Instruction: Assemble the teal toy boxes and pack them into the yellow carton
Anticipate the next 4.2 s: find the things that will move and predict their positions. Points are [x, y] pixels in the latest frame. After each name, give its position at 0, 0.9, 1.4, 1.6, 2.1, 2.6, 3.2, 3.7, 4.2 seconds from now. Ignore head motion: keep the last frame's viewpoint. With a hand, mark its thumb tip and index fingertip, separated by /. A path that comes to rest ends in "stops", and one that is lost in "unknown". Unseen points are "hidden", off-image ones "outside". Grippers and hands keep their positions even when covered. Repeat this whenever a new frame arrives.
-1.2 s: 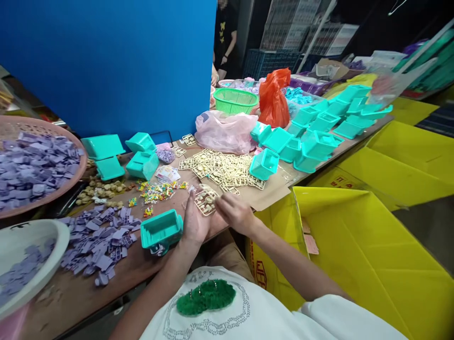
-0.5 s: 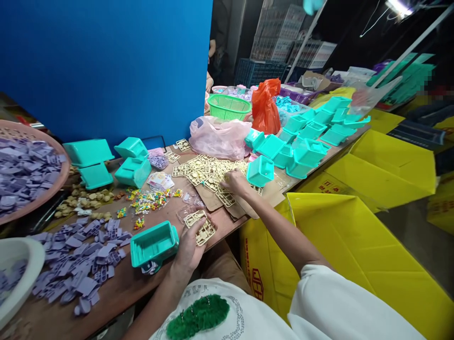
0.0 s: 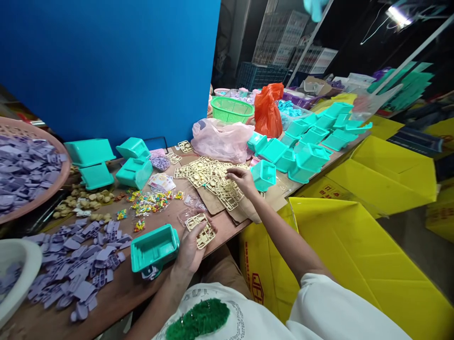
stack of cream plastic frames: [200, 230] [190, 226] [114, 262] [58, 276] [25, 290] [118, 250] [147, 245] [148, 246] [151, 241]
left hand: [209, 221]/[203, 211] [188, 219]/[195, 204] [116, 258]/[109, 249] [57, 275]/[57, 268] [24, 291]/[25, 281] [119, 251]/[109, 247] [147, 247]/[147, 244] [147, 247]/[148, 237] [153, 242]/[153, 233]
right hand: [225, 172]/[224, 172] [203, 212]/[205, 214] [152, 218]/[149, 215] [147, 210]/[151, 207] [150, 202]/[153, 203] [144, 247]/[135, 223] [159, 239]/[145, 239] [168, 233]/[146, 231] [166, 180]/[169, 181]

